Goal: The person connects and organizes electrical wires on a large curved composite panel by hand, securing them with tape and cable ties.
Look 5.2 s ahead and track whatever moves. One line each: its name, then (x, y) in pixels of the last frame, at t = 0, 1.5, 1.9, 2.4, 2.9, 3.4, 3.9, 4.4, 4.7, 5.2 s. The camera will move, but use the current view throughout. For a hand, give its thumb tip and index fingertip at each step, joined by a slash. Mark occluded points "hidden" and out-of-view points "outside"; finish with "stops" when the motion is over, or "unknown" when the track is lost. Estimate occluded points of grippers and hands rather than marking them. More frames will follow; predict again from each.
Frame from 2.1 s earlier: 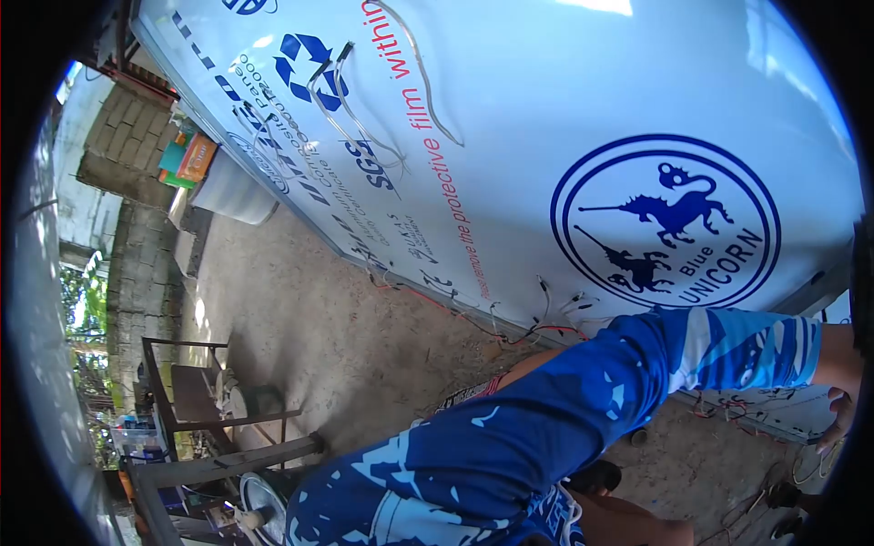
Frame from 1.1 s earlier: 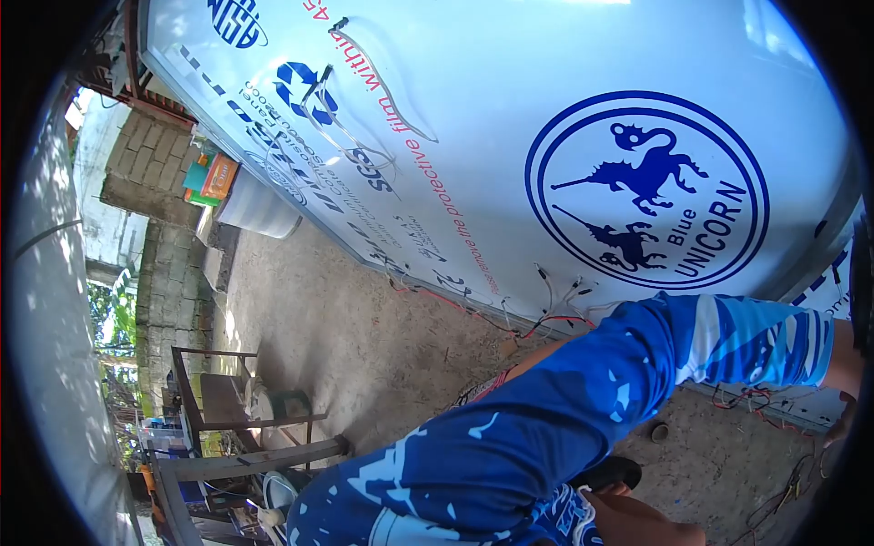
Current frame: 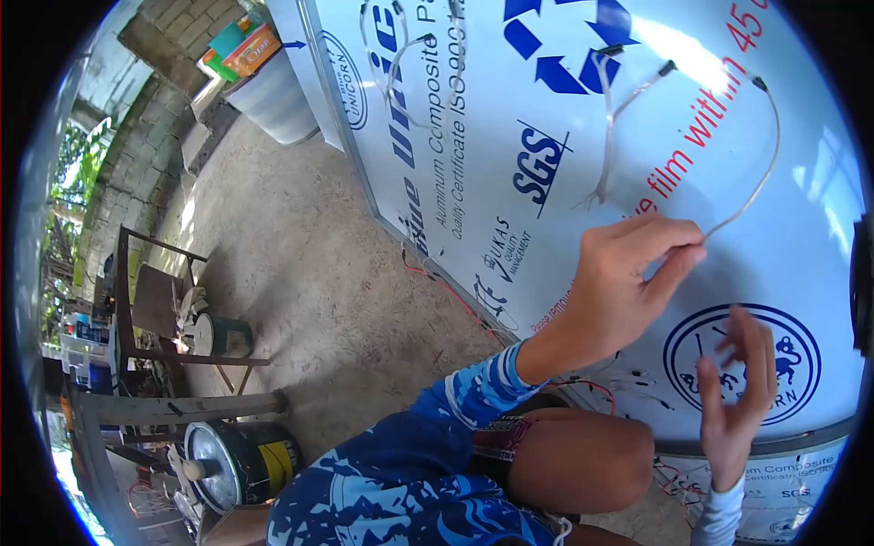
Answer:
clear insulated wire with copper tint: (773, 161) (677, 163) (681, 168) (703, 182) (711, 193) (725, 198) (727, 187) (746, 196) (741, 195) (714, 176)
clear insulated silvery wire: (608, 116) (608, 116) (610, 145) (632, 153) (637, 152) (643, 154) (648, 150) (655, 145) (651, 139) (642, 137)
left hand: (691, 248)/(693, 237) (594, 218)/(584, 183) (609, 219)/(612, 209) (628, 222)/(623, 205) (622, 211)/(626, 204) (635, 259)/(634, 234) (620, 223)/(625, 201) (607, 194)/(610, 177) (635, 260)/(630, 229) (630, 250)/(638, 236)
right hand: (713, 350)/(729, 318) (640, 215)/(639, 201) (643, 222)/(635, 204) (641, 247)/(644, 228) (647, 248)/(644, 240) (655, 234)/(639, 224) (660, 238)/(650, 230) (673, 257)/(663, 251) (663, 236)/(650, 237) (646, 231)/(642, 217)

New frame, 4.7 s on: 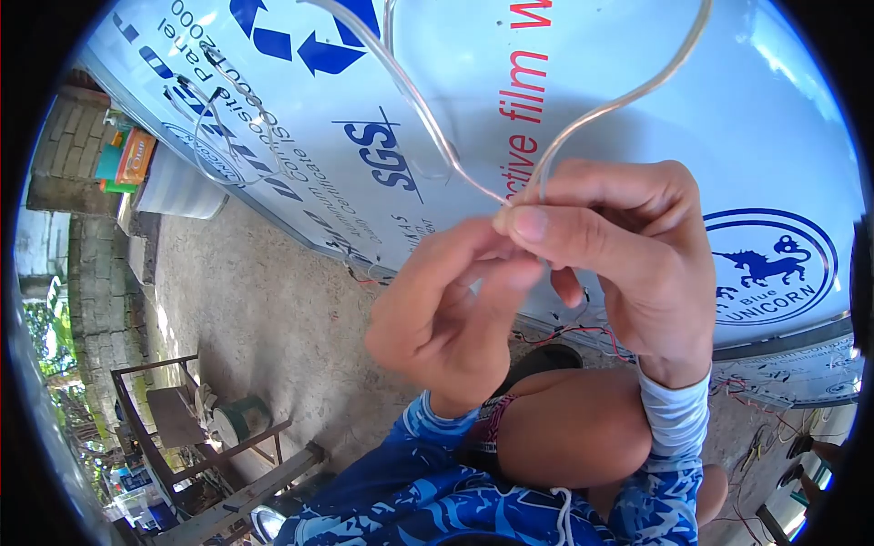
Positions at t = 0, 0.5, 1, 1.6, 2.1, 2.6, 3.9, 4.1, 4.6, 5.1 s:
clear insulated wire with copper tint: (635, 93) (567, 80) (554, 72) (531, 67) (558, 60) (549, 64) (540, 54) (557, 57) (563, 65) (583, 57)
clear insulated silvery wire: (407, 93) (391, 99) (393, 102) (408, 99) (415, 89) (400, 94) (395, 82) (403, 88) (389, 95) (406, 86)
left hand: (507, 255)/(477, 220) (484, 255)/(486, 232) (502, 252)/(466, 209) (479, 227)/(456, 210) (416, 257)/(475, 228) (469, 233)/(495, 238) (473, 248)/(455, 206) (417, 239)/(498, 228) (471, 294)/(496, 291) (494, 256)/(485, 221)
right hand: (524, 218)/(509, 221) (495, 218)/(485, 197) (494, 194)/(474, 207) (491, 213)/(479, 218) (505, 177)/(489, 190) (502, 189)/(485, 220) (494, 195)/(498, 203) (517, 179)/(521, 220) (505, 206)/(519, 241) (505, 179)/(515, 197)

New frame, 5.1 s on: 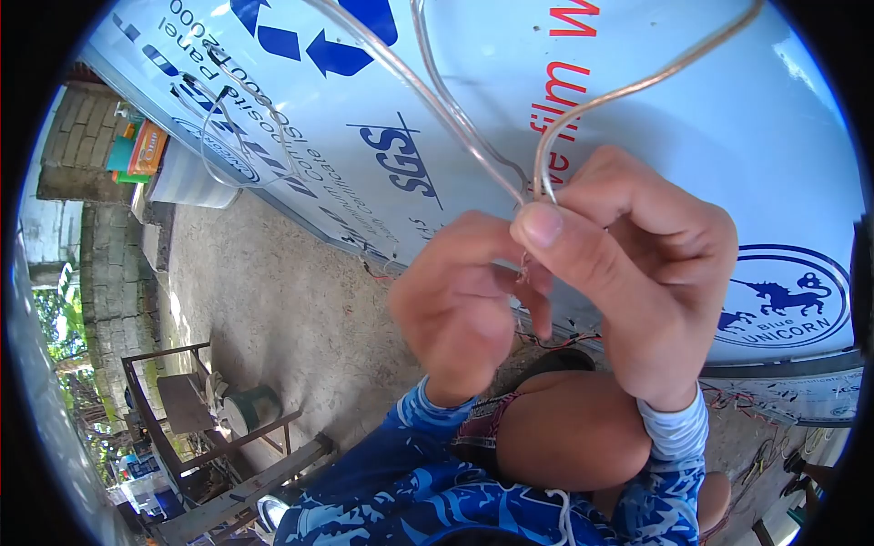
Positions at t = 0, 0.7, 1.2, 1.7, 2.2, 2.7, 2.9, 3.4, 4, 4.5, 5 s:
clear insulated wire with copper tint: (635, 86) (567, 89) (590, 102) (580, 120) (628, 100) (605, 99) (633, 89) (640, 103) (538, 103) (548, 108) (624, 142)
clear insulated silvery wire: (434, 106) (396, 115) (391, 130) (389, 152) (413, 120) (409, 130) (428, 107) (410, 123) (365, 118) (459, 128) (456, 167)
clear insulated silvery wire: (444, 89) (444, 89) (444, 89) (444, 89) (444, 89) (444, 89) (444, 89) (444, 89) (444, 89) (491, 116) (494, 188)
left hand: (522, 295)/(515, 254) (511, 275)/(493, 272) (464, 290)/(509, 338) (465, 368)/(516, 343) (495, 330)/(523, 282) (517, 311)/(478, 313) (541, 277)/(507, 292) (449, 307)/(518, 336) (458, 256)/(431, 247) (545, 208)/(525, 191) (561, 269)/(565, 229)
right hand: (541, 219)/(550, 237) (504, 256)/(510, 269) (514, 269)/(523, 320) (507, 309)/(523, 328) (537, 252)/(536, 278) (533, 278)/(542, 309) (555, 252)/(552, 294) (551, 254)/(555, 311) (528, 243)/(522, 214) (540, 223)/(530, 194) (590, 248)/(570, 226)

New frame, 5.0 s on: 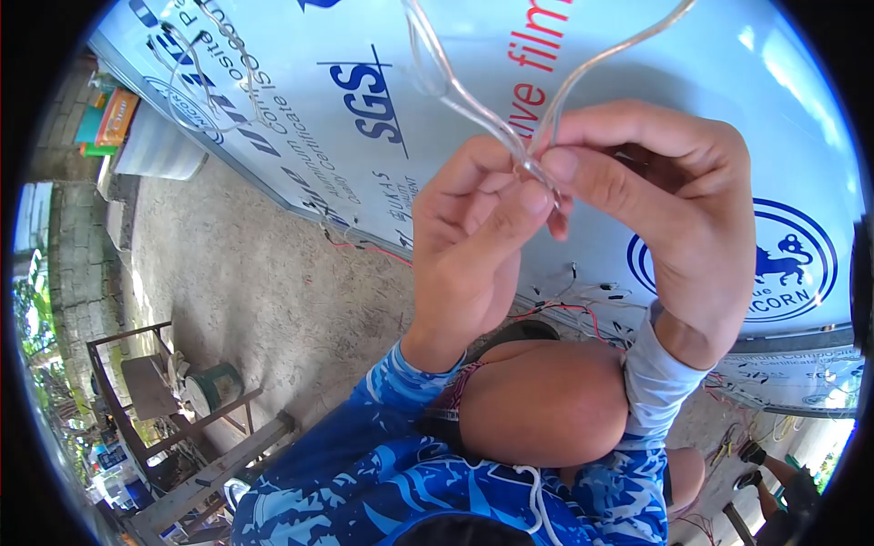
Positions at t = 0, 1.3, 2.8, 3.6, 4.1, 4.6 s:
clear insulated wire with copper tint: (601, 57) (603, 43) (783, 104) hidden (768, 37) (641, 10)
clear insulated silvery wire: (426, 75) outside stops
clear insulated silvery wire: (464, 98) (476, 108) outside (492, 23) (447, 3) (492, 23)
left hand: (535, 186)/(539, 148) (535, 222)/(517, 190) (538, 126)/(515, 135) (573, 162)/(572, 148) (515, 158)/(529, 135) (543, 154)/(536, 133)
right hand: (566, 162)/(545, 139) (626, 182)/(581, 145) (734, 237)/(686, 214) (721, 228)/(705, 215) (638, 197)/(623, 195) (568, 153)/(580, 149)

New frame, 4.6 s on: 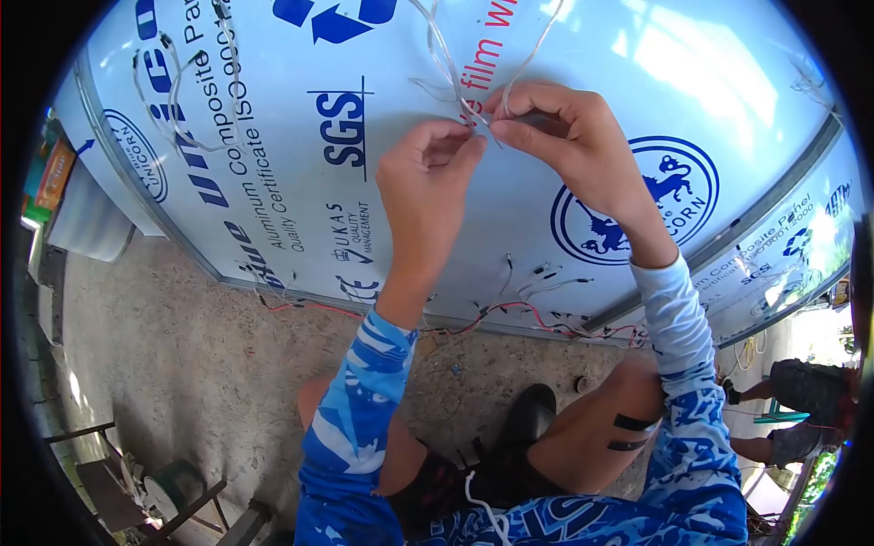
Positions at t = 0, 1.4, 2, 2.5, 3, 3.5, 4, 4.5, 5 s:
clear insulated wire with copper tint: (538, 44) (522, 61) (513, 61) (505, 59) (515, 52) (537, 37) (503, 42) (542, 35) (554, 14)
clear insulated silvery wire: (437, 55) (411, 75) (404, 80) (409, 69) (403, 60) (408, 49) (404, 64) (431, 47) (398, 45)
clear insulated silvery wire: (448, 61) (444, 76) (443, 82) (443, 71) (435, 72) (436, 58) (423, 72) (434, 66) (431, 48)
left hand: (482, 145)/(474, 134) (467, 132)/(471, 119) (464, 128)/(470, 120) (458, 124)/(451, 118) (459, 134)/(468, 131) (448, 142)/(488, 140) (406, 115)/(407, 104) (429, 123)/(432, 111) (455, 147)/(491, 141)
right hand: (505, 130)/(510, 129) (494, 128)/(485, 126) (486, 128)/(479, 128) (477, 133)/(479, 129) (488, 119)/(477, 130) (495, 114)/(467, 125) (475, 138)/(455, 148) (491, 117)/(471, 131) (494, 109)/(470, 124)

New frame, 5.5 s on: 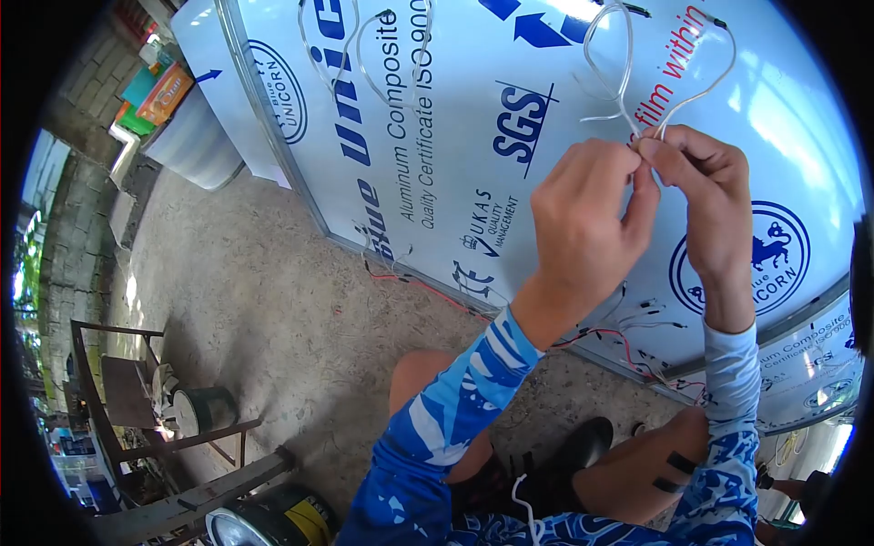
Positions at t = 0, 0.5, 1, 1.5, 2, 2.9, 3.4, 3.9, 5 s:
clear insulated wire with copper tint: (724, 74) (726, 97) (729, 79) (754, 87) (751, 80) (756, 88) (737, 86) (742, 97) (741, 102)
clear insulated silvery wire: (591, 61) (619, 71) (607, 48) (635, 37) (632, 39) (640, 45) (640, 63) (654, 63) (677, 78)
clear insulated silvery wire: (627, 75) (644, 87) (624, 62) (647, 53) (646, 53) (658, 56) (648, 69) (655, 71) (671, 94)
left hand: (636, 160)/(638, 154) (652, 168)/(677, 169) (635, 164)/(638, 147) (667, 174)/(669, 182) (673, 177)/(669, 180) (673, 165)/(671, 166) (659, 165)/(664, 188) (662, 172)/(658, 187) (682, 182)/(685, 190)
right hand: (651, 148)/(637, 153) (687, 143)/(661, 153) (658, 146)/(645, 159) (692, 135)/(672, 146) (683, 138)/(671, 150) (688, 134)/(683, 150) (678, 150)/(660, 155) (686, 149)/(674, 158) (704, 167)/(685, 175)

